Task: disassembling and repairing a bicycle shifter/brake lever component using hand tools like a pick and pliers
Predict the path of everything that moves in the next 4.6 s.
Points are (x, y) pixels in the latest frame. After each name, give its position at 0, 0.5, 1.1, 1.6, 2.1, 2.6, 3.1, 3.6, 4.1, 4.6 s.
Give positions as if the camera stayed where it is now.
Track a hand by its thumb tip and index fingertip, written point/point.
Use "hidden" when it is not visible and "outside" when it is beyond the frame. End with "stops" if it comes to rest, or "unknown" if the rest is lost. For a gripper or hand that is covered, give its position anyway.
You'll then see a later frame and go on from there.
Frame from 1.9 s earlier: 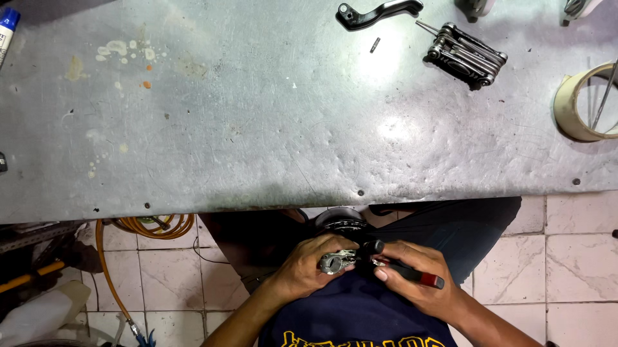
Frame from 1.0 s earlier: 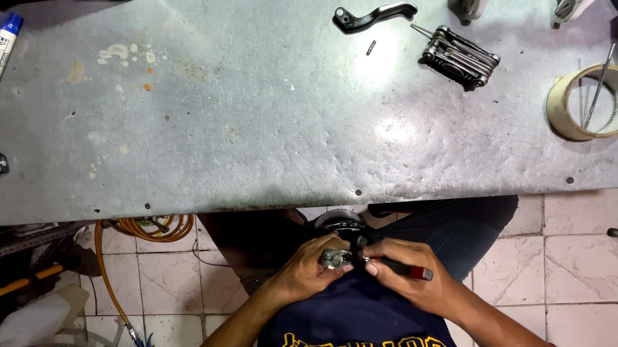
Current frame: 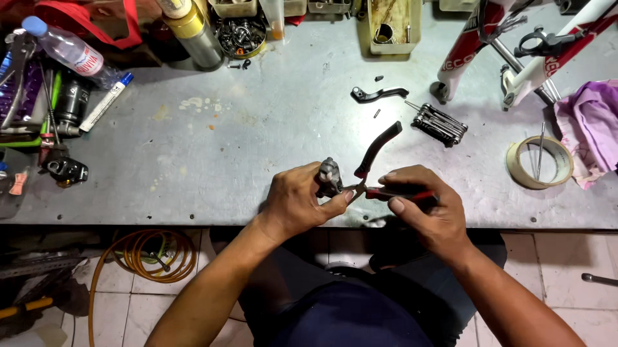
silver brake lever body: (329, 177) (332, 163) (332, 149) (306, 175) (335, 271) (331, 284) (332, 283) (336, 284) (337, 274) (358, 173)
red and black needle-nose pliers: (369, 185) (364, 165) (366, 151) (392, 142) (398, 245) (378, 272) (375, 274) (369, 276) (369, 268) (395, 179)
left hand: (353, 191)/(326, 191) (352, 176)/(325, 177) (342, 176)/(328, 157) (324, 186)/(319, 165) (352, 274)/(345, 257) (346, 286)/(341, 269) (345, 283)/(343, 268) (344, 283)/(346, 268) (348, 275)/(346, 263) (374, 179)/(364, 166)
right hand: (394, 198)/(387, 181) (375, 175)/(371, 162) (371, 161)/(374, 151) (386, 153)/(390, 153) (399, 252)/(392, 233) (379, 274)/(371, 254) (373, 273)/(363, 251) (378, 268)/(362, 255) (371, 269)/(382, 270) (392, 180)/(392, 173)

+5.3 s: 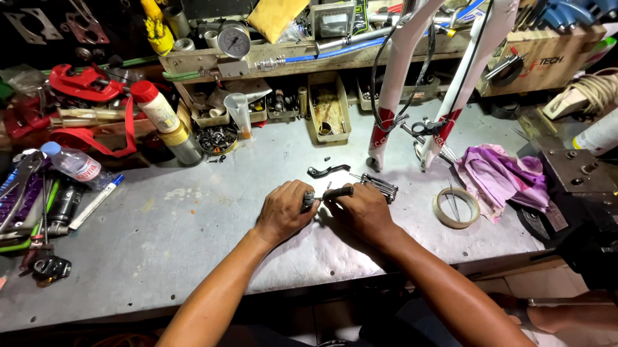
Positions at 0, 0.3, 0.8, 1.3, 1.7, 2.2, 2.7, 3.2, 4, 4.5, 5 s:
silver brake lever body: (308, 200) (308, 205) (309, 206) (300, 204) (299, 202) (295, 190) (293, 197) (283, 188) (290, 211) (323, 240) (314, 241)
red and black needle-nose pliers: (332, 195) (334, 203) (333, 204) (323, 199) (325, 199) (329, 198) (331, 200) (328, 203) (356, 213) (382, 236) (379, 240)
left hand: (318, 201)/(311, 194) (319, 206)/(312, 199) (318, 204)/(312, 199) (312, 203)/(306, 196) (311, 203)/(301, 198) (311, 202)/(296, 200) (311, 202)/(296, 198) (301, 193)/(288, 184) (309, 218)/(308, 201) (340, 244)/(338, 228) (330, 244)/(329, 228)
right hand: (328, 202)/(331, 198) (326, 205)/(329, 201) (330, 205)/(330, 201) (327, 203)/(326, 197) (321, 215)/(326, 202) (321, 211)/(324, 201) (328, 202)/(332, 200) (324, 200)/(325, 192) (348, 214)/(344, 203) (375, 237)/(367, 228) (369, 245)/(362, 234)

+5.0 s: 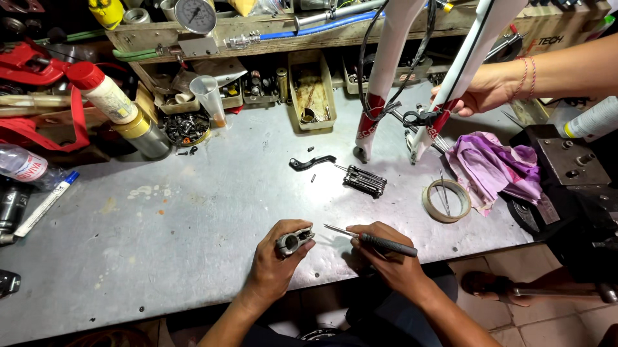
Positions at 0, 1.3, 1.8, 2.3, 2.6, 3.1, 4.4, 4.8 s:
silver brake lever body: (295, 241) (305, 346) outside outside (299, 346) (303, 346) (318, 325) (308, 259)
red and black needle-nose pliers: (365, 238) (354, 335) (352, 340) (348, 336) (346, 335) (345, 338) (345, 330) (331, 280)
left hand: (313, 244)/(311, 227) (321, 342)/(313, 326) (322, 345)/(315, 328) (316, 342)/(308, 328) (317, 342)/(308, 326) (309, 333)/(310, 329) (323, 339)/(312, 336) (322, 281)/(308, 255)
right hand: (355, 243)/(347, 231) (354, 344)/(348, 326) (359, 343)/(339, 325) (356, 330)/(341, 321) (352, 333)/(340, 321) (344, 336)/(336, 321) (354, 343)/(348, 326) (331, 278)/(328, 262)

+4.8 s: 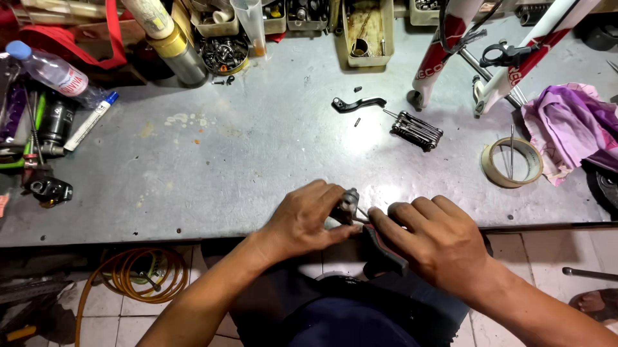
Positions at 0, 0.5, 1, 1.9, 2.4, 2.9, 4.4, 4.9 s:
silver brake lever body: (348, 205) (332, 142) (321, 116) (316, 110) (292, 150) (289, 97) (314, 203) (337, 251)
red and black needle-nose pliers: (374, 229) (360, 161) (349, 134) (349, 131) (372, 135) (356, 113) (380, 191) (375, 202)
left hand: (361, 229)/(348, 202) (347, 160)/(327, 150) (333, 133)/(315, 122) (330, 127)/(306, 121) (324, 166)/(310, 145) (315, 111)/(299, 92) (345, 197)/(343, 194) (355, 230)/(355, 222)
right hand: (373, 227)/(373, 211) (364, 166)/(364, 158) (347, 140)/(352, 137) (346, 130)/(343, 127) (359, 147)/(354, 124) (354, 121)/(347, 106) (383, 209)/(371, 188) (378, 201)/(372, 195)

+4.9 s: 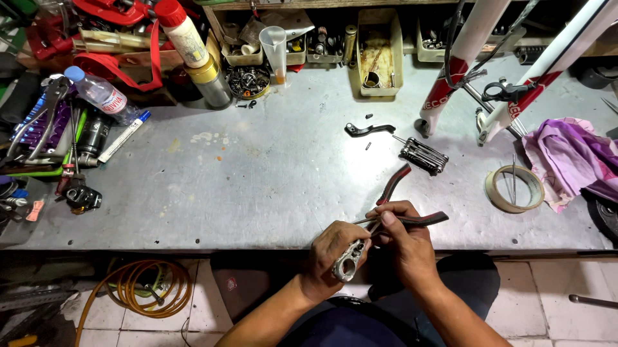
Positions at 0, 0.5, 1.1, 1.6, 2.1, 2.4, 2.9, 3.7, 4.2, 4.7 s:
silver brake lever body: (349, 260) (341, 307) (342, 311) (342, 306) (343, 309) (342, 311) (342, 310) (339, 309) (347, 323) (340, 313)
red and black needle-nose pliers: (384, 217) (398, 286) (381, 303) (375, 302) (368, 300) (363, 298) (360, 297) (380, 287) (369, 293) (363, 286)
left hand: (366, 241)/(367, 233) (361, 295)/(354, 288) (357, 301)/(344, 299) (354, 304)/(347, 293) (349, 307)/(346, 288) (354, 307)/(347, 294) (353, 306)/(348, 296) (354, 299)/(351, 287) (359, 315)/(372, 297) (369, 322)/(362, 331)
right hand: (387, 215)/(381, 210) (399, 294)/(395, 271) (380, 313)/(383, 298) (369, 312)/(370, 300) (361, 307)/(363, 295) (356, 304)/(359, 294) (354, 306)/(358, 294) (384, 286)/(373, 271) (385, 292)/(364, 272) (375, 300)/(347, 299)

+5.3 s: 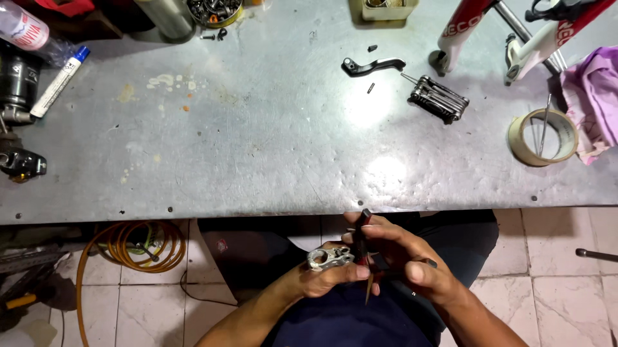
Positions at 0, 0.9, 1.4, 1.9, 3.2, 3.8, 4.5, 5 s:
silver brake lever body: (328, 257) (337, 268) (333, 271) (338, 266) (343, 266) (354, 267) (342, 274) (345, 269)
red and black needle-nose pliers: (375, 268) (382, 257) (384, 256) (379, 257) (421, 243) (400, 261) (385, 269) (385, 267)
left hand: (369, 272)/(377, 277) (352, 264)/(339, 248) (351, 260)/(330, 247) (335, 253)/(334, 248) (350, 257)/(340, 246) (357, 266)/(348, 257) (336, 276)/(340, 263) (339, 275)/(347, 259)
right hand: (410, 273)/(363, 235) (416, 271)/(398, 246) (417, 257)/(400, 240) (408, 265)/(388, 255) (466, 245)/(476, 215) (422, 264)/(417, 243) (413, 282)/(408, 266) (412, 285)/(404, 270)

